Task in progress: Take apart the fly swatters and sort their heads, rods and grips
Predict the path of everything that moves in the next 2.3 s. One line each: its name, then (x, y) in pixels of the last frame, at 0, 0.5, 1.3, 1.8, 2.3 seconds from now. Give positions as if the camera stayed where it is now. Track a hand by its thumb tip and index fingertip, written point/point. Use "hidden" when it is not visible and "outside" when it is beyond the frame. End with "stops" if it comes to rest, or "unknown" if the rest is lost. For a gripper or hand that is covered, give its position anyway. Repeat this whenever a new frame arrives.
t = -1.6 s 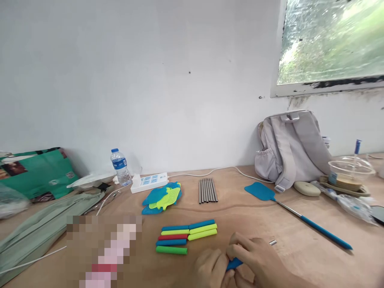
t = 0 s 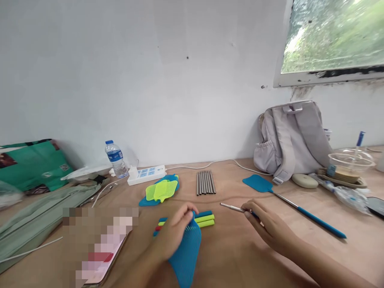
blue swatter grip: (256, 217) (262, 233) (271, 242) (272, 249) hidden
metal swatter rod: (233, 208) (222, 240) (222, 256) (224, 263) hidden
blue mesh swatter head: (186, 252) (189, 260) (179, 263) (179, 267) hidden
left hand: (191, 211)/(195, 214) (212, 280)/(208, 253) outside/(206, 258) (205, 262)/(209, 263) (188, 246)/(193, 233)
right hand: (247, 214)/(240, 214) (237, 241)/(227, 237) (235, 257)/(233, 256) (232, 264)/(235, 264) unknown

